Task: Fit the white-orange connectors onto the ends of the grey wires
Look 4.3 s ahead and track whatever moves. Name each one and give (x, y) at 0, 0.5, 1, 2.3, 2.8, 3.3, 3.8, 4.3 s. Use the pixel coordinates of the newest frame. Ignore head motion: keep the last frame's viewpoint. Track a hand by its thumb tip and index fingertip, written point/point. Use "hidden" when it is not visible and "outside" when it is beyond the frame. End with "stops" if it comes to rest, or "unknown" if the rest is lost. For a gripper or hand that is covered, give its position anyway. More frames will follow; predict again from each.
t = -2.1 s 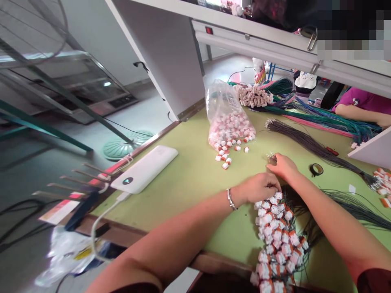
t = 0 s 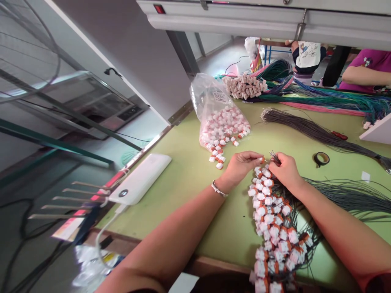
bunch of grey wires: (276, 160) (276, 160) (275, 160) (279, 151) (274, 157) (275, 157) (273, 161) (278, 156)
white-orange connector: (236, 143) (236, 143) (236, 143) (236, 143) (249, 151) (263, 160) (264, 162) (262, 156)
left hand: (264, 161)/(264, 159) (265, 163)/(263, 159) (265, 162)/(263, 159) (261, 165)/(262, 165) (242, 150)/(242, 152) (263, 162)/(264, 159) (267, 163)/(265, 162) (261, 158)/(262, 153)
right hand: (272, 163)/(276, 166) (270, 163)/(271, 165) (269, 162)/(270, 164) (275, 153)/(275, 159) (272, 161)/(273, 164) (271, 164)/(273, 164) (268, 166)/(272, 167) (271, 160)/(273, 164)

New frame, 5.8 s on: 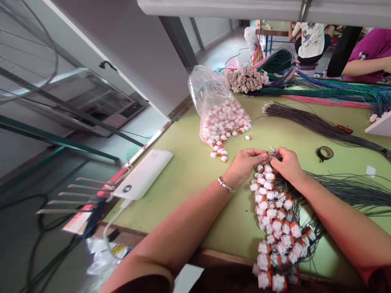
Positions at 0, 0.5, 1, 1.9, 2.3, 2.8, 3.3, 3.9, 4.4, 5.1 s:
white-orange connector: (247, 138) (247, 138) (249, 136) (265, 153) (264, 152) (263, 154) (266, 155) (268, 155) (269, 159) (269, 159)
left hand: (269, 156)/(267, 156) (269, 156)/(267, 156) (252, 145)/(255, 137) (266, 154)/(265, 150) (264, 153)/(265, 148) (268, 157)/(266, 153) (271, 158)/(269, 155) (271, 158)/(268, 155) (235, 153)/(231, 151) (264, 152)/(263, 151)
right hand: (271, 160)/(272, 160) (272, 158)/(273, 160) (273, 152)/(274, 154) (273, 156)/(275, 159) (272, 157)/(275, 161) (272, 158)/(275, 161) (272, 157)/(273, 159) (270, 158)/(270, 158) (274, 153)/(276, 151) (274, 157)/(275, 158)

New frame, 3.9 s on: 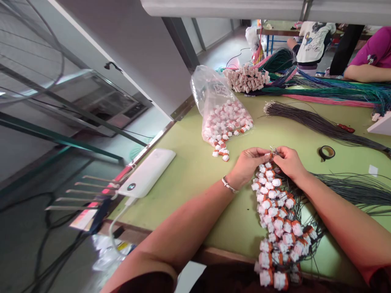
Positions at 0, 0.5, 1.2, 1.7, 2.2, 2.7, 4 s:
left hand: (273, 157)/(270, 154) (236, 153)/(233, 151) (266, 152)/(264, 150) (268, 154)/(268, 155) (264, 151)/(264, 150) (268, 155)/(266, 153) (268, 152)/(265, 153)
right hand: (272, 158)/(271, 158) (275, 152)/(277, 150) (275, 156)/(276, 157) (273, 156)/(273, 157) (273, 156)/(275, 159) (273, 158)/(271, 155) (273, 157)/(273, 157)

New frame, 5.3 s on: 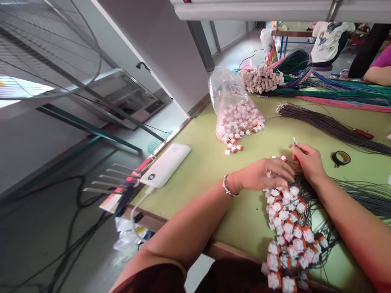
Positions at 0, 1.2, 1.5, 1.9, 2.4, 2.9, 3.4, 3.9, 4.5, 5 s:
bunch of grey wires: (298, 146) (295, 154) (293, 155) (292, 158) (289, 158) (289, 158) (299, 147) (290, 152) stops
white-orange connector: hidden hidden hidden hidden hidden hidden hidden (256, 147) (263, 145) (277, 153)
left hand: (285, 184)/(291, 183) (281, 155)/(280, 148) (281, 156)/(279, 153) (282, 156)/(279, 154) (284, 158)/(281, 156) (283, 158)/(280, 157) (239, 150)/(234, 148) (255, 150)/(255, 145) (265, 146)/(266, 146) (277, 153)/(277, 149)
right hand: (291, 147)/(290, 150) (288, 156)/(291, 160) (287, 158)/(290, 161) (287, 159)/(288, 160) (285, 161)/(286, 162) (283, 161)/(284, 162) (293, 148)/(294, 145) (289, 156)/(289, 157) (286, 156)/(288, 159) (286, 157)/(287, 162)

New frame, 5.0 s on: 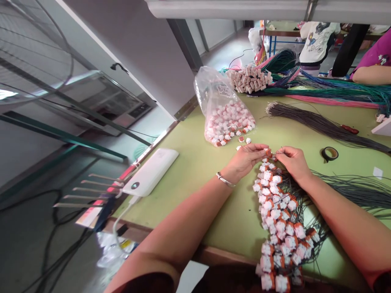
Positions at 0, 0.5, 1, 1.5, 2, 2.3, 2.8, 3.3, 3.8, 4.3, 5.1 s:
white-orange connector: (239, 148) (239, 148) (239, 148) (239, 148) (240, 147) (243, 147) (270, 152) (272, 156) (270, 156) (272, 159) (275, 155)
white-orange connector: (248, 141) (248, 141) (248, 141) (248, 141) (248, 141) (248, 141) (248, 141) (248, 141) (248, 141) (248, 141) (256, 143)
left hand: (268, 153)/(268, 148) (272, 155)/(271, 152) (273, 155)/(270, 151) (276, 158)/(274, 155) (249, 145)/(251, 142) (247, 147)/(250, 145) (270, 151)/(271, 149) (275, 159)/(274, 156) (274, 158)/(272, 154) (278, 161)/(276, 158) (259, 143)/(261, 141)
right hand: (277, 156)/(278, 161) (277, 156)/(277, 161) (277, 155)/(279, 156) (275, 157)/(277, 159) (281, 151)/(283, 149) (279, 154)/(280, 155) stops

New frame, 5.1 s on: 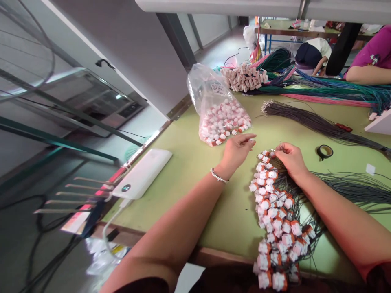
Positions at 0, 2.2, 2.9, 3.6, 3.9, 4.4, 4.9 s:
white-orange connector: (252, 142) (269, 155) (270, 155) (267, 153) (268, 153) stops
left hand: (254, 142)/(256, 139) (264, 155)/(270, 158) (265, 157)/(272, 159) (269, 153)/(267, 152) stops

